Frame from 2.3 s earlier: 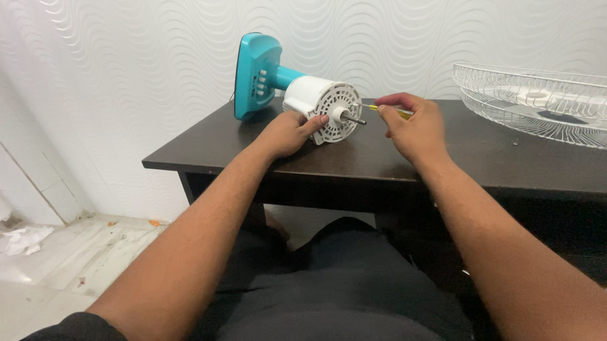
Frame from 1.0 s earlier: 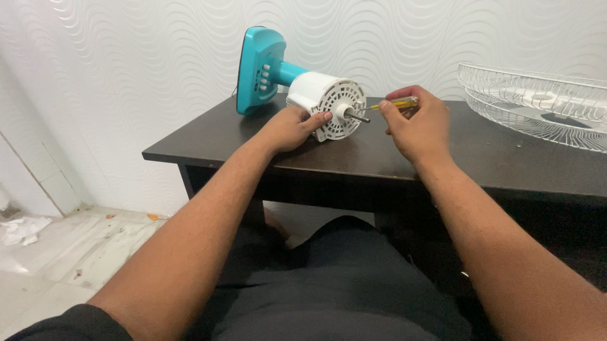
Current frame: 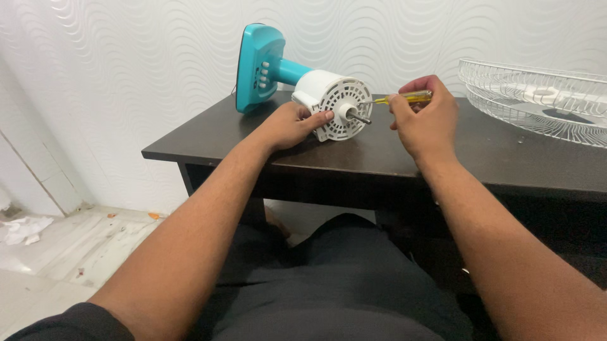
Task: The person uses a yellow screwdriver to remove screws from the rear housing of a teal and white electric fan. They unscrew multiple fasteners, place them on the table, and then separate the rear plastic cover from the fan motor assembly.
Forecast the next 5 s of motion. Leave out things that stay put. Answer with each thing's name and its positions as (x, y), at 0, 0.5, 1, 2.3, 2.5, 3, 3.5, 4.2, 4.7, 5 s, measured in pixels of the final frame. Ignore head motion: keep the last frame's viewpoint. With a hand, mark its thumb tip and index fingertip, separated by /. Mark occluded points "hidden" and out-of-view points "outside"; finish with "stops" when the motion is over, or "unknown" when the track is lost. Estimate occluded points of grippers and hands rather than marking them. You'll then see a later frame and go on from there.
yellow screwdriver: (398, 99) (398, 93) (400, 93) (404, 97) (402, 93) (384, 69) (379, 63) (393, 119) hidden hidden
right hand: (393, 97)/(403, 94) (394, 85)/(400, 91) (406, 81)/(403, 88) (409, 88)/(408, 92) (407, 84)/(406, 89) (383, 61)/(389, 58) (374, 59)/(382, 51) (401, 121)/(407, 114) (362, 120)/(369, 107) (360, 121)/(366, 110)

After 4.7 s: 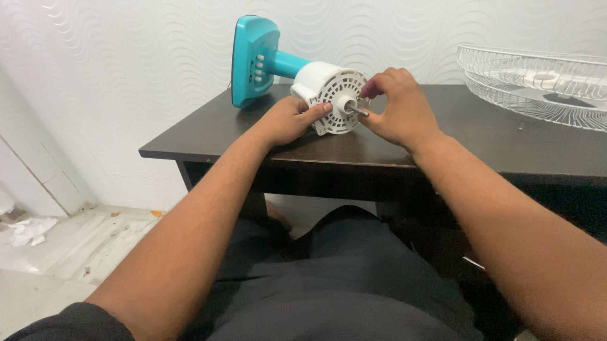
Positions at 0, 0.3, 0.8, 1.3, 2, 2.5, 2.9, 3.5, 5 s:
small metal screw: (361, 98) (360, 100) (372, 89) hidden hidden (534, 138) hidden hidden hidden
right hand: (361, 110)/(367, 97) (359, 111)/(365, 100) (374, 91)/(382, 89) (444, 90)/(439, 85) (530, 140)/(546, 137) (521, 159)/(547, 149) (514, 152)/(538, 138) (517, 153)/(535, 138) (514, 158)/(526, 133)

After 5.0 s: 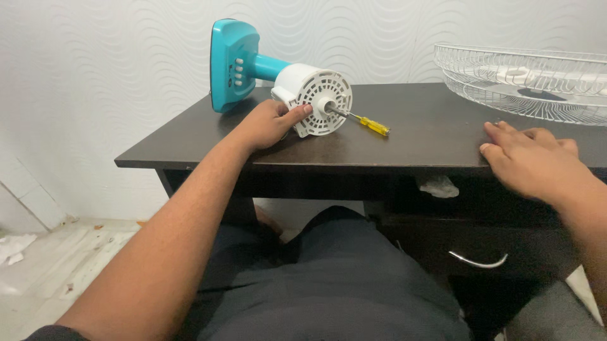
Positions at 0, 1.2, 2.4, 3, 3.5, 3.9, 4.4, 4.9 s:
right hand: (491, 152)/(501, 128) (522, 131)/(504, 127) (510, 131)/(517, 126) (504, 137)/(516, 131) (496, 148)/(510, 136) (486, 149)/(505, 135) (467, 137)/(496, 129) (467, 137)/(499, 126)

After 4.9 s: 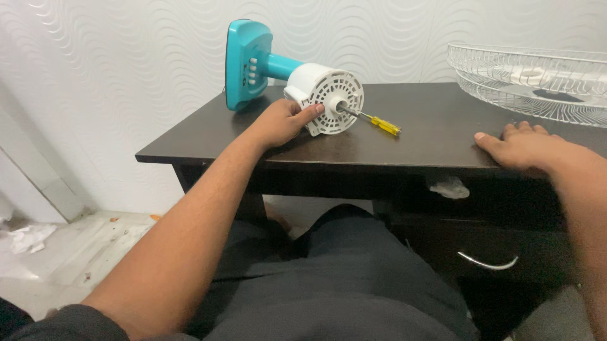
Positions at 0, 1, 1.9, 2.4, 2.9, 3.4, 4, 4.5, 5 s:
yellow screwdriver: (378, 123) (378, 123) (358, 113) (354, 116) (358, 115) stops
left hand: (321, 109)/(312, 124) (311, 97)/(301, 124) (321, 100)/(307, 121) (321, 99)/(307, 120) (321, 101)/(309, 119) (328, 120)/(317, 119) stops
right hand: (481, 139)/(515, 128) (419, 118)/(434, 124) (366, 112)/(371, 120) (362, 106)/(361, 130) (364, 96)/(363, 130) (365, 96)/(365, 129) (363, 113)/(363, 130) stops

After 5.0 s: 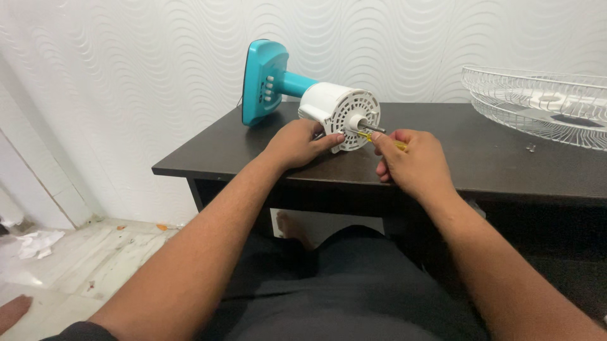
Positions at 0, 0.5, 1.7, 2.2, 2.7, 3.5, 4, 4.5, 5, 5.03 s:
left hand: (342, 140)/(328, 140) (340, 140)/(327, 139) (331, 155)/(333, 141) stops
right hand: (375, 136)/(377, 156) (372, 136)/(375, 156) (363, 141)/(369, 145) (368, 132)/(375, 136) (362, 132)/(371, 132) (365, 131)/(369, 126) (365, 136)/(366, 133) (366, 131)/(375, 130) (366, 132)/(369, 129) (365, 133)/(367, 127)

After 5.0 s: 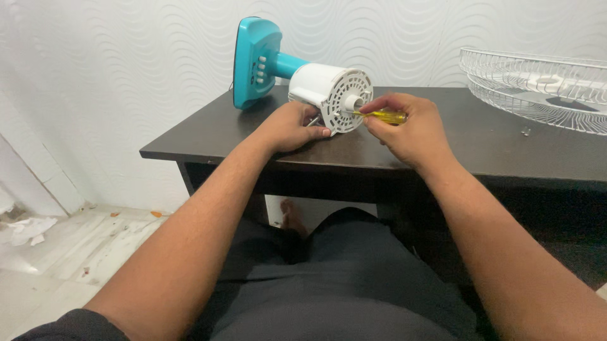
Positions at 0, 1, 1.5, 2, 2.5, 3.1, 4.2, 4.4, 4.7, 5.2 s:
yellow screwdriver: (379, 116) (381, 114) (377, 117) (374, 117) (381, 118) (369, 123) stops
left hand: (328, 135)/(322, 123) (327, 137)/(321, 122) (320, 133)/(319, 122) (320, 129)/(319, 119) (340, 118)/(336, 107) (334, 118)/(330, 111) (326, 121)/(325, 113) (323, 116)/(319, 111) stops
right hand: (363, 114)/(365, 109) (367, 111)/(369, 110) (366, 111)/(366, 110) (368, 110)/(371, 112) (372, 117)/(374, 114) (363, 121)/(370, 117) (379, 114)/(379, 119) stops

